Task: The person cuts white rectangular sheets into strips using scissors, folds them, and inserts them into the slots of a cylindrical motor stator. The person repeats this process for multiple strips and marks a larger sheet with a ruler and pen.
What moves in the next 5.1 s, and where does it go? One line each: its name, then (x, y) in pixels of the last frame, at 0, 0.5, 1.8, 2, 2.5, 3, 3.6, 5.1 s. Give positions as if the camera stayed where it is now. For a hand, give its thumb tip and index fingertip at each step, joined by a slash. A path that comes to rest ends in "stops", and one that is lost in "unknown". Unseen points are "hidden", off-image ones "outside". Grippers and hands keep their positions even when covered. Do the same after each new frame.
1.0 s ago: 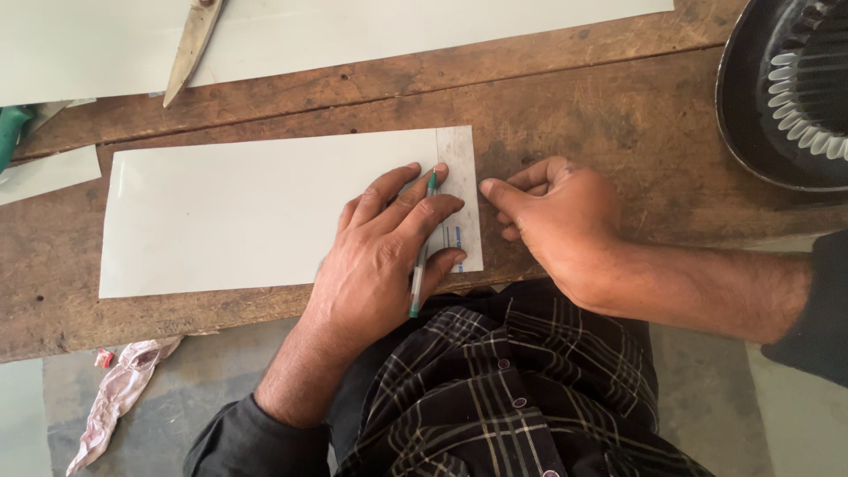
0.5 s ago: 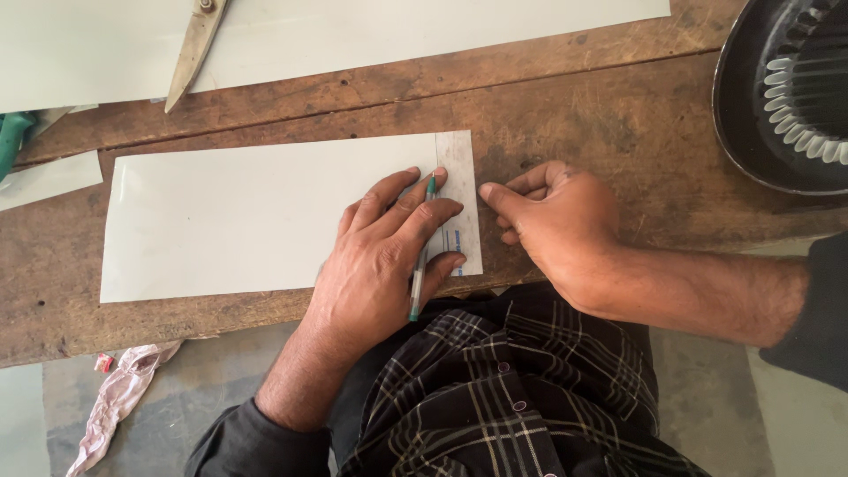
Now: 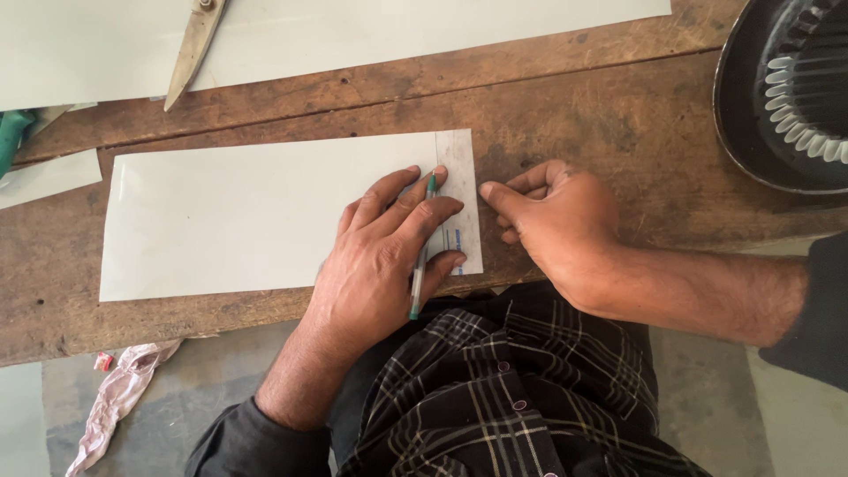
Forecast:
pen with green ends: (423, 249) (423, 248) (401, 165) (407, 164) (415, 245) (417, 272) (414, 308) hidden
left hand: (459, 257)/(453, 204) (459, 258)/(453, 204) (424, 155)/(411, 142) (426, 156)/(414, 142) (434, 231)/(420, 232) (441, 257)/(427, 252) (438, 283)/(423, 279) (584, 472)/(534, 453)
right hand: (488, 189)/(508, 197) (489, 190)/(509, 199) (463, 214)/(469, 166) (462, 213)/(467, 165) (463, 211)/(467, 160) (464, 212)/(466, 162) (463, 211)/(468, 161) (488, 188)/(492, 142)

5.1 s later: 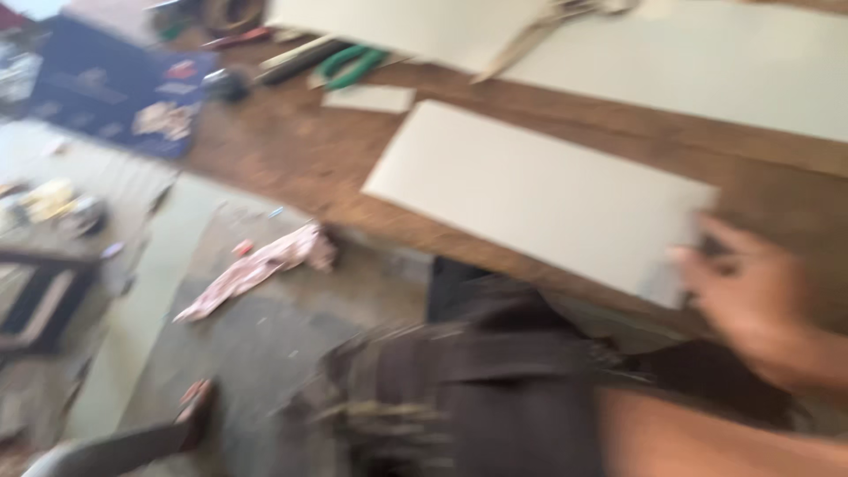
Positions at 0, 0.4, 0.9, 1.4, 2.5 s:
left hand: outside/(792, 470) (532, 354)/(509, 352) (571, 351)/(549, 347) outside (659, 303)/(681, 236)
right hand: (682, 262)/(702, 223) (680, 253)/(701, 219) (667, 266)/(684, 224) (664, 265)/(682, 221) (663, 262)/(677, 219)

